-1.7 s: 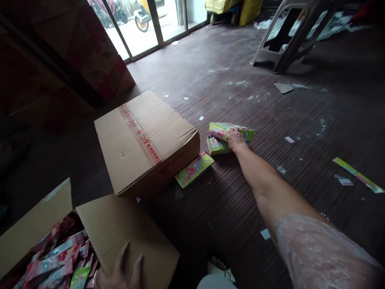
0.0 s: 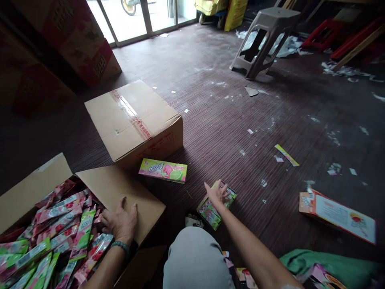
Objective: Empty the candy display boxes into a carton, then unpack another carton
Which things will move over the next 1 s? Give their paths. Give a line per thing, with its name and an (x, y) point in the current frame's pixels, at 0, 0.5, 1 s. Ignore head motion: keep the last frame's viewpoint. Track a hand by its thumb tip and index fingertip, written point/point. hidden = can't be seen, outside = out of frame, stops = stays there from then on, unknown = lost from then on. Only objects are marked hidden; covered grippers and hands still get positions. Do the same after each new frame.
left hand: (133, 200)/(123, 198) (134, 201)/(124, 198) (95, 266)/(94, 229)
right hand: (203, 182)/(215, 176) (217, 206)/(230, 198) unknown

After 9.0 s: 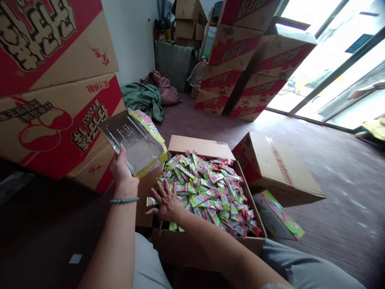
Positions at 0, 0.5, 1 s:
right hand: (150, 211)/(152, 189) (161, 219)/(160, 207) (202, 209)/(200, 191)

